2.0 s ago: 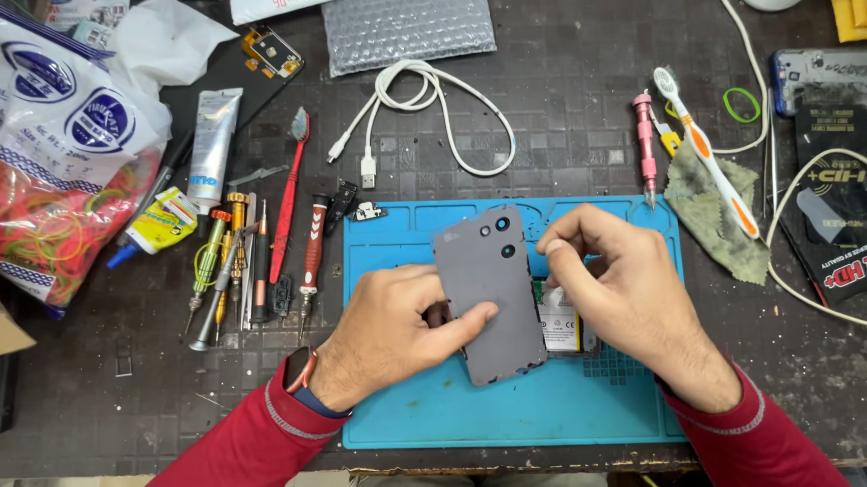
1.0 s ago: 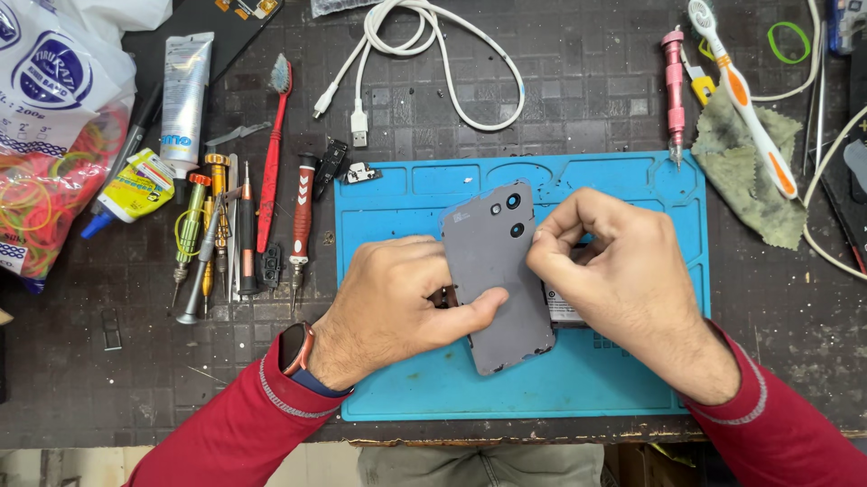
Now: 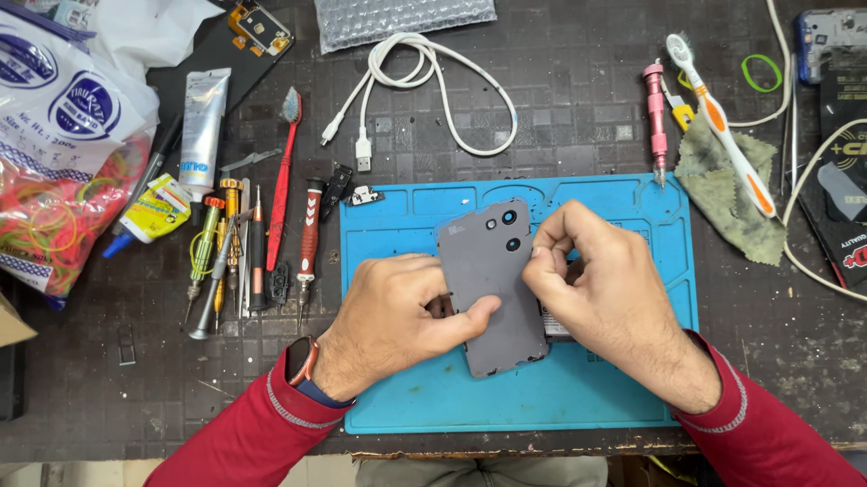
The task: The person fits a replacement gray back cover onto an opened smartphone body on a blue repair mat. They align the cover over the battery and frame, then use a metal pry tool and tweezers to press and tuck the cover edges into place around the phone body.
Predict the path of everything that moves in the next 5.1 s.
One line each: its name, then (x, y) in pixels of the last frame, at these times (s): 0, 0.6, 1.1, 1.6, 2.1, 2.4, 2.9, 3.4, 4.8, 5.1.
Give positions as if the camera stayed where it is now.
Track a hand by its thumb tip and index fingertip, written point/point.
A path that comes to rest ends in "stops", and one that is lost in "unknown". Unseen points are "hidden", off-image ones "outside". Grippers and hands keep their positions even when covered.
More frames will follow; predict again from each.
gray phone back cover: (493, 288) (492, 295) (489, 286) (490, 287) (494, 297) (494, 299) (493, 299) (482, 285) (432, 262) (462, 267)
long metal tweezers: (794, 127) (794, 127) (794, 127) (794, 127) (794, 127) (794, 127) (794, 127) (794, 127) (801, 126) (810, 111)
left hand: (489, 311)/(467, 295) (489, 304)/(445, 307) (489, 301)/(438, 308) (493, 304)/(449, 306) (494, 313)/(453, 308) (493, 313)/(452, 313) (490, 307)/(442, 319) (486, 295)/(443, 305) (429, 267)/(460, 218) (461, 270)/(464, 218)
right hand: (536, 260)/(551, 255) (525, 262)/(552, 264) (536, 264)/(553, 261) (538, 248)/(541, 246) (533, 261)/(542, 255) (526, 260)/(543, 254) (525, 261)/(548, 260) (539, 280)/(549, 278) (789, 128)/(812, 116) (815, 120)/(831, 98)

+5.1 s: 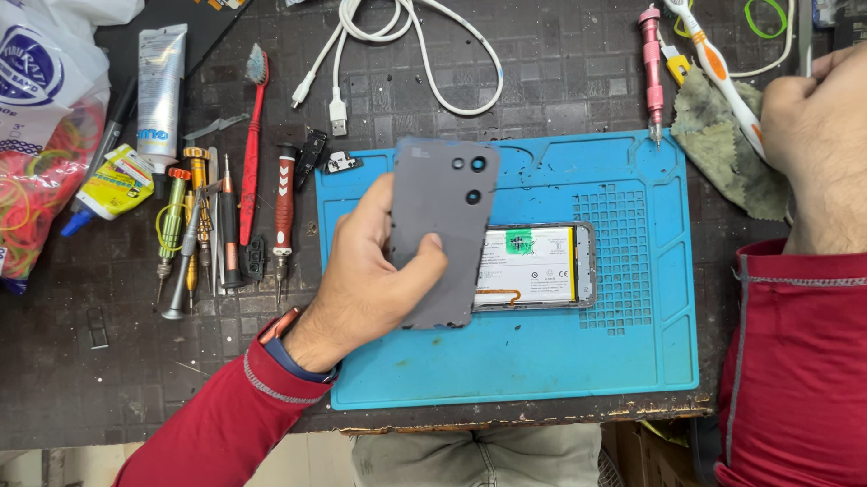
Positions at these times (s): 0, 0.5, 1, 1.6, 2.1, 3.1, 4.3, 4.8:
gray phone back cover: (439, 233) (432, 230) (460, 249) (463, 253) (462, 254) (462, 257) (468, 264) (476, 264)
long metal tweezers: (805, 57) (747, 63) (660, 73) (565, 153) (560, 154) (544, 164) (583, 136) (588, 123)
left hand: (438, 236)/(439, 181) (447, 237)/(418, 175) (464, 256)/(428, 185) (464, 257)/(413, 173) (461, 259)/(412, 176) (460, 258)/(405, 184) (491, 255)/(470, 186) (531, 289)/(492, 153)
right hand: (809, 69)/(827, 45) (841, 45)/(832, 33) (649, 93)/(625, 102) (535, 192)/(523, 195) (526, 186)/(522, 191) (520, 207)/(520, 213) (545, 181)/(539, 170) (550, 174)/(551, 147)

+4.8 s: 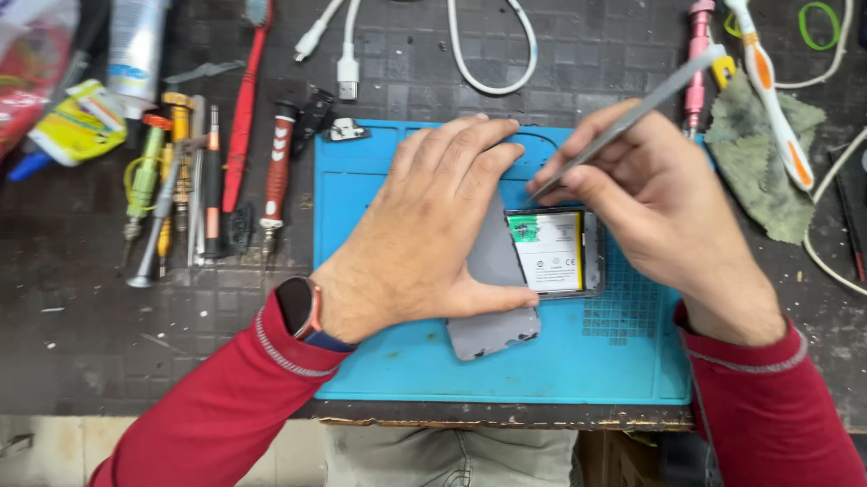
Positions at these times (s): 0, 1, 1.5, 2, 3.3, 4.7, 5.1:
gray phone back cover: (481, 264) (477, 265) (475, 265) (472, 292) (468, 283) stops
long metal tweezers: (623, 126) (583, 155) (688, 118) (616, 373) (593, 368) (584, 361) (603, 348)
left hand: (535, 296)/(514, 146) (520, 314)/(501, 205) (528, 295)/(483, 206) (504, 305)/(489, 253) (497, 295)/(482, 259) (498, 297)/(484, 265) (500, 298)/(514, 262)
right hand: (571, 176)/(576, 146) (547, 215)/(545, 188) (619, 156)/(626, 131) (566, 333)/(611, 352) (543, 323)/(581, 347) (536, 324)/(571, 343) (556, 322)/(589, 331)

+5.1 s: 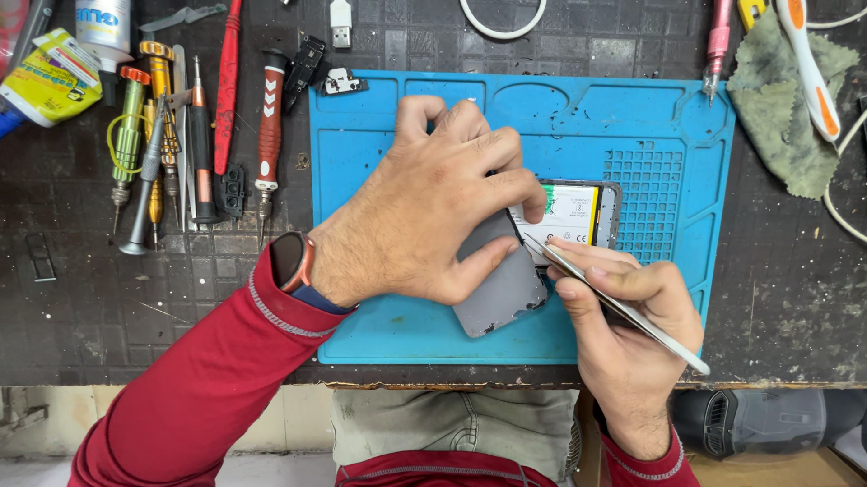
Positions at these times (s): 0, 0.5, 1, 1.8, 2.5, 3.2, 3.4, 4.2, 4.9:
gray phone back cover: (471, 235) (478, 236) (475, 246) (477, 245) (468, 248) (460, 203) (456, 208) (469, 196) (441, 182)
long metal tweezers: (614, 303) (624, 291) (633, 256) (617, 241) (593, 265) (589, 202) (586, 199) (589, 206) (596, 200)
left hand: (508, 254)/(523, 216) (505, 253)/(517, 244) (524, 270)/(519, 252) (526, 261)/(511, 246) (475, 255)/(499, 229) (464, 165)/(423, 77) (452, 174)/(421, 99) (420, 206)/(352, 258) (380, 151)/(365, 131)
right hand: (565, 278)/(600, 286) (574, 271)/(592, 268) (580, 234)/(592, 259) (600, 245)/(583, 239) (590, 283)/(575, 258) (577, 218)/(572, 192) (569, 213)/(569, 190) (577, 204)/(577, 199) (575, 214)/(575, 194)

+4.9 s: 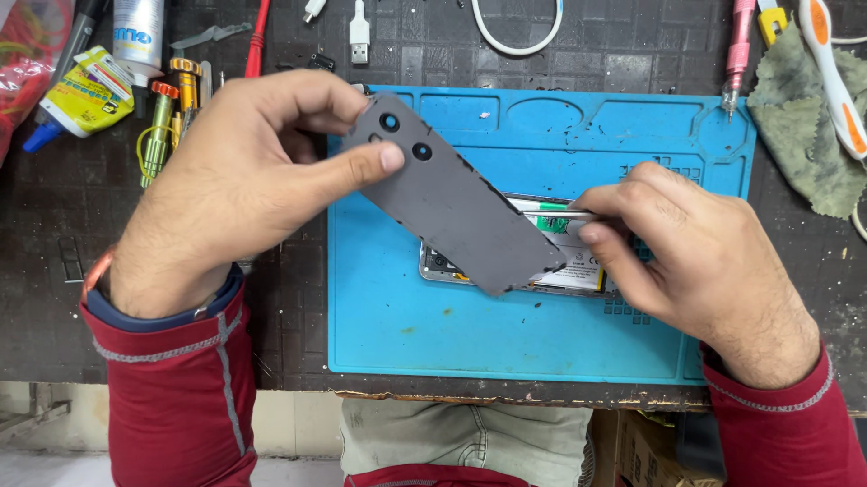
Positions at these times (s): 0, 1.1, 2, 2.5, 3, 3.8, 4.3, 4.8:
gray phone back cover: (451, 195) (463, 157) (464, 168) (462, 163) (459, 163) (460, 163) (463, 165) (466, 169)
long metal tweezers: (610, 215) (610, 209) (605, 233) (603, 213) stops
left hand: (391, 164)/(377, 144) (488, 178)/(459, 104) (491, 186)/(463, 116) (490, 186)/(465, 111) stops
right hand: (589, 229)/(588, 209) (617, 208)/(602, 190) (588, 248)/(596, 221) (585, 217)/(590, 202) (584, 216)/(587, 199) (580, 229)/(581, 197) (581, 225)/(579, 199) (593, 219)/(580, 193)

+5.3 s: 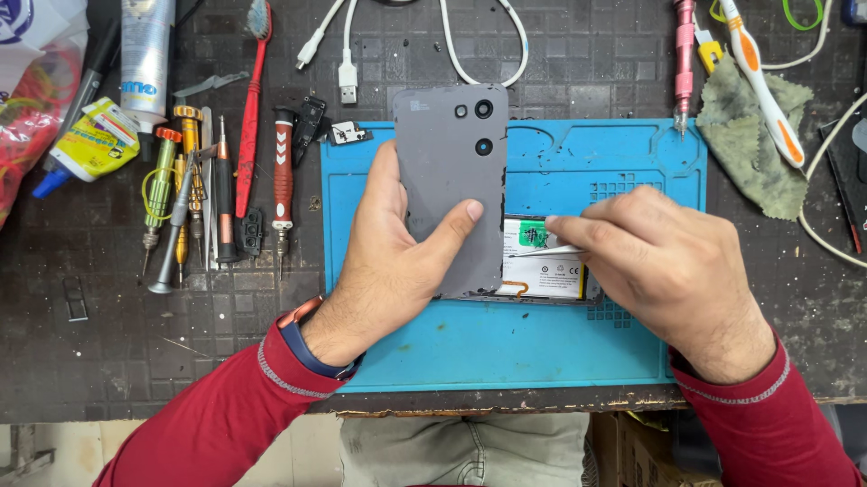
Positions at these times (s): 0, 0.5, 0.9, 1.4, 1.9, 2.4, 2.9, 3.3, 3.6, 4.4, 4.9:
gray phone back cover: (451, 191) (498, 231) (490, 236) (485, 240) (480, 239) (481, 243) (483, 243) (477, 242) (477, 241) (477, 241) (494, 222)
long metal tweezers: (587, 248) (588, 227) (583, 228) (575, 229) (563, 245) (586, 222) (577, 228) (603, 208) (602, 210) (663, 172) (729, 156)
left hand: (475, 208)/(451, 142) (503, 245)/(502, 191) (508, 243)/(508, 222) (494, 258)/(491, 243) (473, 282)/(468, 280) (445, 260)/(432, 268) (460, 258)/(426, 278) (437, 215)/(393, 253) (454, 214)/(414, 246) (514, 281)/(444, 143) (508, 275)/(474, 150)
right hand: (577, 238)/(555, 220) (573, 235)/(566, 207) (569, 236)/(571, 214) (564, 250)/(551, 215) (562, 257)/(554, 234) (587, 235)/(580, 210) (578, 243)/(569, 213) (596, 220)/(592, 194) (593, 220)/(594, 196) (648, 175)/(654, 156) (697, 156)/(702, 142)

